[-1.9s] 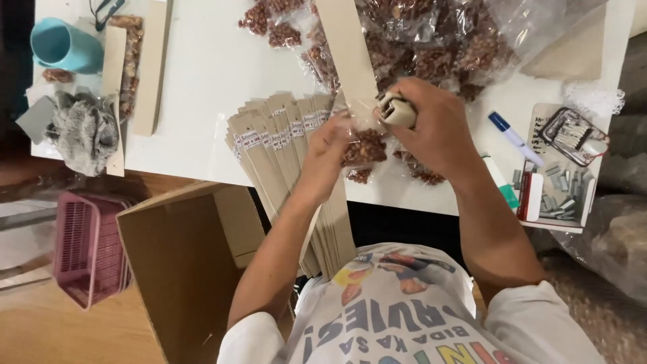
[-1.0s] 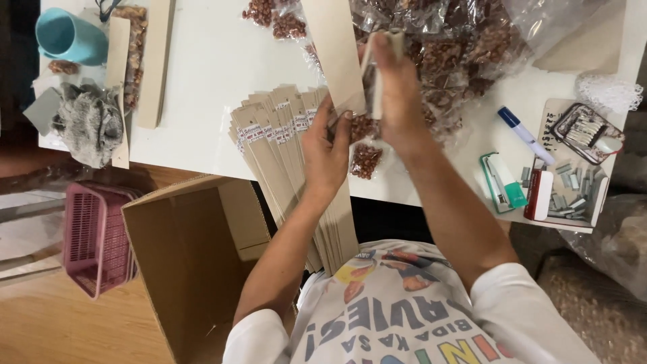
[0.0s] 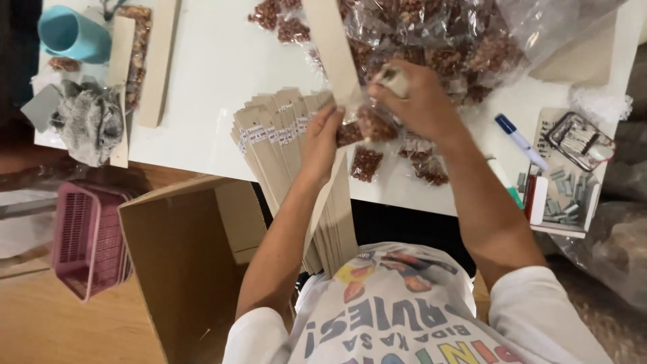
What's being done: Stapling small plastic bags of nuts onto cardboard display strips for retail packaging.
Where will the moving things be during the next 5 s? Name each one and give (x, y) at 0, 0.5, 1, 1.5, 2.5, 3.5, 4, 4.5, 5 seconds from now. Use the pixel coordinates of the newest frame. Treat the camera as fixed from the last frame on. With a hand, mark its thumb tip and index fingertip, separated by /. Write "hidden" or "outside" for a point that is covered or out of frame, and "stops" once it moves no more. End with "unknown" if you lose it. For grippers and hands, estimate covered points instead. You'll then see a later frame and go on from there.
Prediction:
beige stapler: (392, 81) (396, 58) (391, 90) (422, 91) (433, 108) (410, 98) (460, 106) (408, 93) (443, 114)
labelled cardboard display strip: (331, 45) (353, 49) (376, 49) (335, 54) (355, 65) (396, 72) (364, 68) (376, 71) (387, 75)
small bag of nuts: (349, 133) (350, 137) (352, 140) (353, 144) (383, 167) (387, 168) (378, 177) (383, 182) (385, 184)
small bag of nuts: (376, 123) (370, 122) hidden hidden (382, 157) (379, 163) (378, 165) (384, 172) (386, 174)
small bag of nuts: hidden hidden hidden (376, 131) (382, 148) (379, 152) (378, 155) (385, 161) (387, 165)
small bag of nuts: hidden hidden hidden hidden hidden (390, 141) (378, 143) (386, 150) (388, 156)
left hand: (343, 110)/(348, 105) (353, 106)/(361, 124) (373, 136)/(380, 134) (346, 115)/(342, 108) (369, 133)/(363, 121) (385, 137)/(390, 147) (363, 124)/(358, 116) (372, 124)/(379, 141) (375, 136)/(385, 136)
right hand: (372, 91)/(376, 78) (374, 62)/(374, 70) (398, 59)/(372, 82) (391, 105)/(396, 111) (449, 111)/(445, 74) (425, 63)/(387, 76) (456, 101)/(458, 92) (388, 103)/(398, 99) (422, 112)/(433, 106)

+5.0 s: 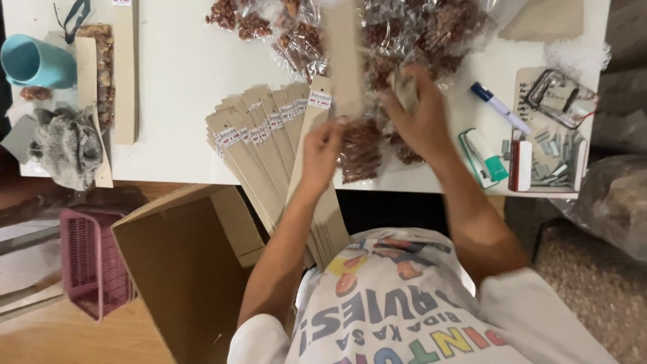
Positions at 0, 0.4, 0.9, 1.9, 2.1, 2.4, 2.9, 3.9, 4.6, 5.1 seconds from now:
beige stapler: (404, 91) (428, 86) (433, 75) (365, 85) (363, 89) (382, 114) (382, 69) (354, 66) stops
labelled cardboard display strip: (344, 59) (318, 58) (316, 58) (346, 65) (328, 60) (350, 61) (330, 66) (306, 73) stops
small bag of nuts: (359, 170) (357, 175) (356, 176) (363, 175) (366, 179) (369, 185) (373, 184) (365, 184) stops
small bag of nuts: (359, 160) (356, 163) (355, 164) (362, 164) (364, 168) (367, 173) (369, 173) (360, 173) stops
small bag of nuts: (359, 151) (353, 151) (353, 153) hidden hidden hidden (365, 162) (355, 162) stops
small bag of nuts: (359, 130) (348, 125) (347, 126) hidden hidden hidden (358, 141) (347, 141) stops
small bag of nuts: hidden (406, 77) (392, 91) (359, 131) (358, 131) (357, 130) (355, 130) (344, 129) stops
left hand: (342, 122)/(354, 121) (325, 113)/(330, 104) (326, 112)/(325, 103) (348, 119)/(356, 116) (343, 116)/(351, 119) (347, 115)/(352, 124) (340, 120)/(348, 115) (323, 122)/(331, 117) (321, 123)/(328, 118) (324, 124)/(333, 123)
right hand: (383, 91)/(394, 84) (428, 80)/(426, 70) (400, 85)/(406, 85) (372, 45)/(340, 60) (349, 113)/(376, 58) (385, 139)/(387, 101) (540, 141)/(541, 128) (549, 148)/(549, 134) (579, 136)/(573, 129) (546, 136)/(547, 125)

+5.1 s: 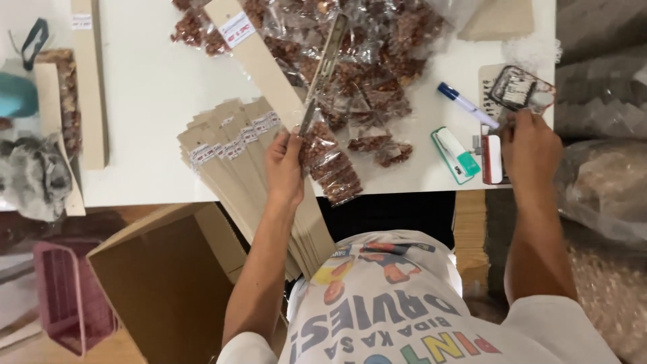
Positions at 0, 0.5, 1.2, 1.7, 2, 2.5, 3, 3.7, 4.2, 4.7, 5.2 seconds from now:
beige stapler: (322, 76) (321, 77) (334, 72) (352, 72) (323, 107) (365, 65) (357, 87) (337, 94) (325, 82) (382, 71) (317, 47)
labelled cardboard display strip: (275, 86) (272, 87) (287, 80) (294, 79) (283, 75) (310, 81) (320, 87) (302, 85) (321, 86) (276, 81) (286, 81)
small bag of nuts: (318, 138) (315, 140) (322, 140) (328, 140) (330, 140) (332, 140) (343, 148) hidden hidden (320, 141) (321, 141)
small bag of nuts: hidden hidden hidden hidden hidden hidden hidden (324, 136) (333, 145) (313, 134) (318, 132)
small bag of nuts: hidden hidden hidden hidden hidden hidden hidden hidden hidden (329, 103) (313, 120)
left hand: (298, 134)/(307, 132) (296, 133)/(306, 129) (310, 130)/(320, 137) (312, 131)/(323, 120) (303, 125)/(310, 140) (317, 129)/(318, 110) (322, 139)/(319, 118) (296, 114)/(314, 110) (324, 131)/(325, 149) (284, 116)/(283, 105) (289, 111)/(306, 127)
right hand: (512, 130)/(512, 120) (517, 130)/(517, 114) (323, 132)/(325, 132) (380, 27)/outside (336, 100)/(343, 103) (352, 54)/(345, 56) (341, 80)/(334, 101) (320, 110)/(327, 98) (332, 53)/(311, 79) (349, 90)/(353, 90) (292, 51)/(298, 62)

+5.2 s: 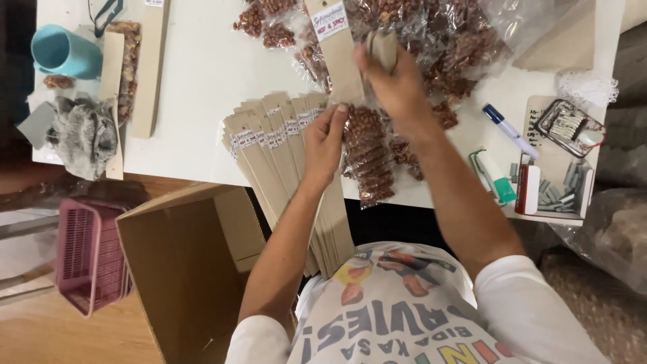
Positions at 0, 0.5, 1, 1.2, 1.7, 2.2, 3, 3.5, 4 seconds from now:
beige stapler: (382, 51) (397, 47) (371, 69) (370, 54) (400, 66) (405, 156) (381, 122) (359, 32) (351, 29)
labelled cardboard display strip: (344, 79) (327, 86) (342, 83) (340, 83) (337, 92) (310, 108) (312, 95) (315, 95) (326, 88)
small bag of nuts: (373, 171) (374, 173) (375, 174) (375, 174) (372, 173) (370, 172) (367, 166) (361, 165) (361, 162)
small bag of nuts: (371, 161) (370, 163) (372, 164) (372, 164) (366, 162) (361, 160) (360, 157) (355, 155) (356, 151)
small bag of nuts: (369, 151) (366, 154) (368, 154) (368, 154) (359, 151) (351, 148) (354, 148) (350, 146) (352, 139)
small bag of nuts: (367, 142) (361, 144) (365, 144) (365, 143) (353, 139) (342, 136) (348, 138) (344, 137) (346, 128)
small bag of nuts: (365, 132) (357, 135) (362, 135) (362, 133) (345, 129) (330, 124) (341, 128) (338, 127) (340, 116)
small bag of nuts: (363, 120) (352, 123) hidden hidden hidden (319, 112) (333, 118) (333, 118) (335, 104)
small bag of nuts: hidden hidden (352, 116) (356, 114) (355, 127) (306, 98) (324, 107) (326, 107) (328, 93)
left hand: (342, 108)/(353, 126) (329, 109)/(336, 113) (315, 96)/(337, 93) (337, 97)/(350, 114) (338, 114)/(344, 116) (290, 94)/(280, 90) (303, 98)/(304, 101) (299, 88)/(298, 89) (277, 72)/(312, 63)
right hand: (360, 51)/(360, 63) (414, 34)/(409, 11) (357, 84)/(365, 84) (346, 65)/(357, 42) (389, 111)/(363, 71) (379, 179)/(379, 160) (360, 142)/(371, 133) (354, 42)/(363, 38) (331, 43)/(347, 42)

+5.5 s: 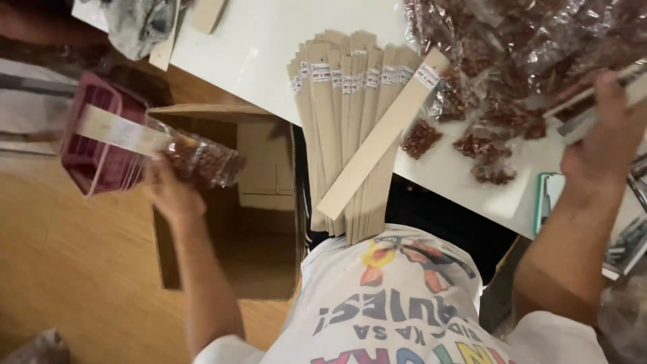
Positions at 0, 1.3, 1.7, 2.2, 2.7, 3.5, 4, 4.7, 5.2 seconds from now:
beige stapler: (591, 106) (542, 100) (519, 90) (486, 87) (533, 65) (481, 97) (485, 60) (472, 12) (472, 46)
labelled cardboard display strip: (157, 144) (272, 155) stops
labelled cardboard display strip: (382, 134) (386, 36) outside (476, 10) (486, 17) outside (462, 6) outside outside
small bag of nuts: hidden hidden hidden (444, 108) (462, 110) (412, 105) (433, 117) (422, 107) (428, 117)
small bag of nuts: hidden hidden hidden hidden hidden hidden (440, 98) (427, 94) (429, 101)
left hand: (155, 156)/(157, 155) (346, 130)/(344, 125) (385, 88)/(388, 87) (443, 68)/(445, 61) (460, 82)/(471, 66) (405, 84)/(399, 99) (413, 59)/(437, 92) (420, 82)/(422, 92) (409, 48)/(438, 85)
right hand: (603, 74)/(588, 81) (522, 97)/(538, 94) (550, 69)/(544, 70) (483, 78)/(486, 66) (491, 69)/(519, 50) (465, 108)/(483, 65) (460, 66)/(475, 58) (457, 5)/outside (450, 57)/(460, 42)

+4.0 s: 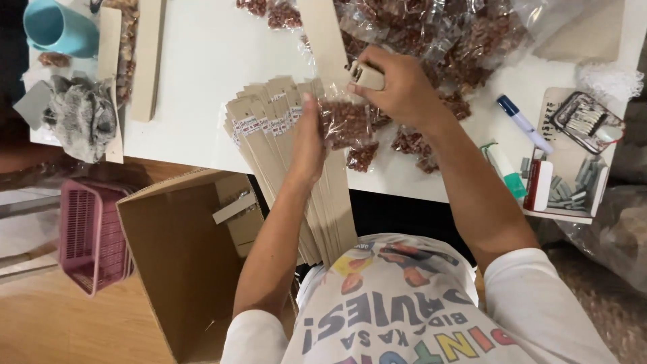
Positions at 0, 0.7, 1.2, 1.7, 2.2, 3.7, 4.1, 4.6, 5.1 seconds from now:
beige stapler: (367, 76) (347, 39) (356, 67) (345, 50) (401, 41) (419, 33) (379, 82) (392, 67) (417, 31)
labelled cardboard display strip: (325, 42) (305, 35) (311, 34) (333, 38) (320, 41) (331, 50) (341, 48) (339, 55) (343, 58)
small bag of nuts: (347, 135) (339, 128) (342, 137) (351, 139) (358, 140) (372, 163) stops
small bag of nuts: (345, 118) (338, 116) (344, 120) (350, 124) (355, 128) (369, 151) stops
small bag of nuts: hidden hidden (338, 117) (350, 119) (352, 114) (367, 139) (368, 139) stops
small bag of nuts: hidden hidden hidden hidden (383, 76) (364, 126) (366, 128) (369, 131) (371, 131)
left hand: (306, 96)/(345, 112) (326, 110)/(335, 115) (294, 90)/(344, 106) (342, 106)/(354, 106) (330, 94)/(325, 89) (344, 106)/(341, 98) (342, 98)/(356, 98) (353, 109)/(358, 112) (352, 100)/(345, 125)
right hand: (349, 88)/(358, 77) (330, 38)/(338, 28) (342, 82)/(346, 66) (355, 8)/(321, 1) (368, 51)/(391, 80) (409, 44)/(428, 31) (369, 98)/(368, 79) (372, 85)/(376, 56) (395, 24)/(385, 39)

